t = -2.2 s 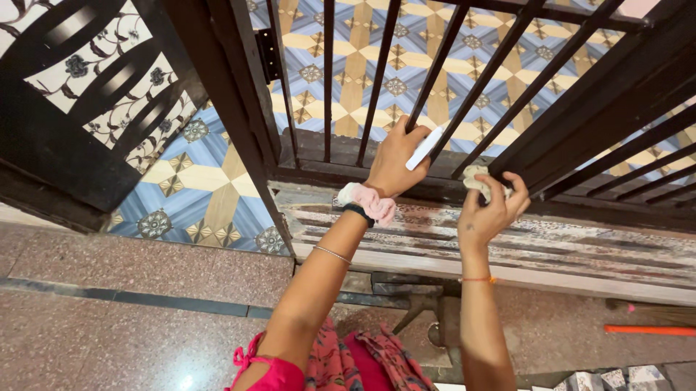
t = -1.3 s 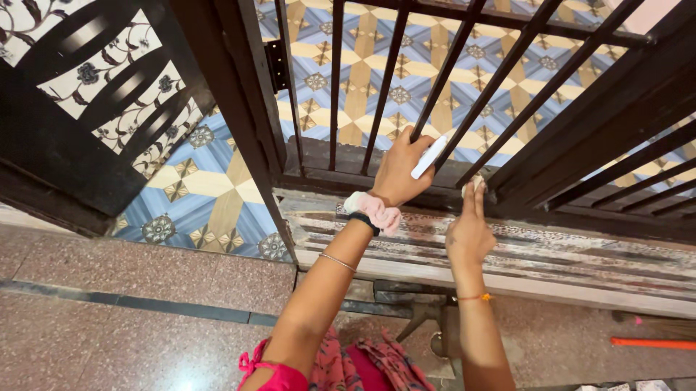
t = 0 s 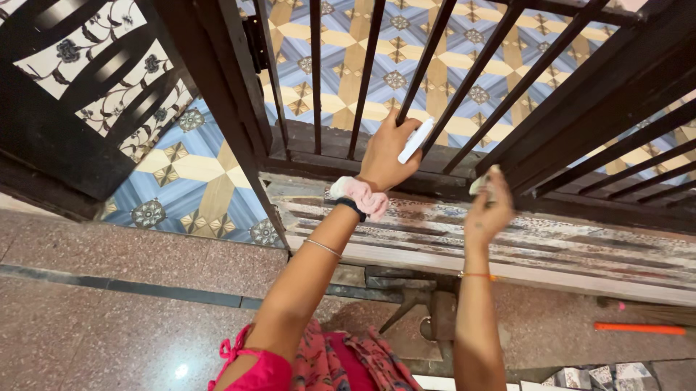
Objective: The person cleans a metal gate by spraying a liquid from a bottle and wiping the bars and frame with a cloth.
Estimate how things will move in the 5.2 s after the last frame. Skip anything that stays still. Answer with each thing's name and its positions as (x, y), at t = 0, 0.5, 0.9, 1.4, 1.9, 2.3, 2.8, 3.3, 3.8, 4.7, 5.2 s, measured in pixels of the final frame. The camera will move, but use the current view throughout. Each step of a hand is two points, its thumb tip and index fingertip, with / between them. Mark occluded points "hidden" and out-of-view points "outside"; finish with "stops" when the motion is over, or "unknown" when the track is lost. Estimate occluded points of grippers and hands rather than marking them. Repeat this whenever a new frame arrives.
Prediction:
clear spray bottle with white nozzle: (413, 143) (413, 146) (407, 151) (319, 134) (326, 124) (326, 105) (326, 117) (326, 117) (325, 123) (322, 115) (327, 120)
beige cleaning cloth: (480, 186) (471, 181) (469, 196) (405, 170) (425, 178) (442, 185) (464, 193) hidden hidden (379, 163) (385, 180)
left hand: (415, 149)/(421, 129) (413, 149)/(419, 130) (408, 155)/(417, 131) (324, 134)/(326, 107) (327, 127)/(328, 99) (330, 107)/(326, 77) (337, 129)/(341, 111) (335, 132)/(341, 115) stops
right hand: (482, 190)/(487, 172) (465, 199)/(473, 177) (469, 198)/(480, 188) (391, 181)/(397, 162) (335, 193)/(322, 168) (336, 179)/(328, 158) (472, 203)/(467, 182) (356, 183)/(354, 169) (331, 176)/(335, 177) (371, 176)/(365, 167) (336, 180)/(329, 170)

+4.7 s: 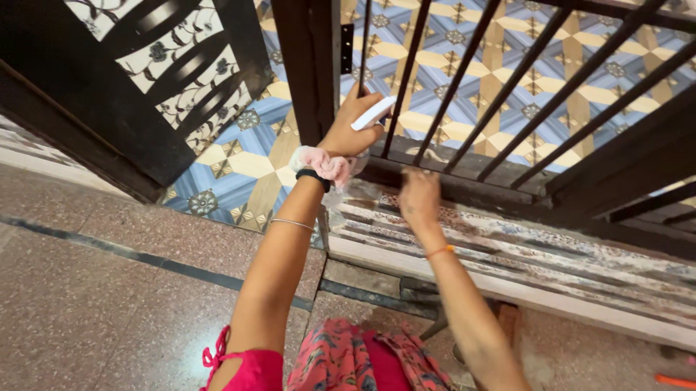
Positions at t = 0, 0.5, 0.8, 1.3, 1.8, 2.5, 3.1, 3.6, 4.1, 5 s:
beige cleaning cloth: (419, 168) (424, 185) (427, 195) (475, 197) (492, 191) (497, 182) (578, 127) (585, 85) (596, 79) (574, 89)
right hand: (410, 180)/(404, 172) (374, 181)/(368, 171) (423, 190)/(430, 188) (489, 173)/(487, 195) (502, 169)/(493, 163) (517, 182)/(504, 170) (628, 133)/(601, 117) (594, 74)/(624, 58) (605, 88)/(621, 55) (602, 87)/(572, 86)

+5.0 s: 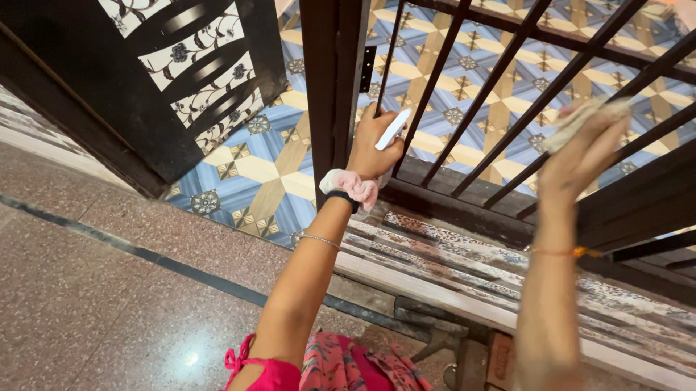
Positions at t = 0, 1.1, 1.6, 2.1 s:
beige cleaning cloth: (582, 122) (485, 193) (595, 90) (518, 163)
right hand: (609, 122)/(580, 118) (491, 187)/(490, 185) (620, 83)/(595, 81) (530, 156)/(522, 155)

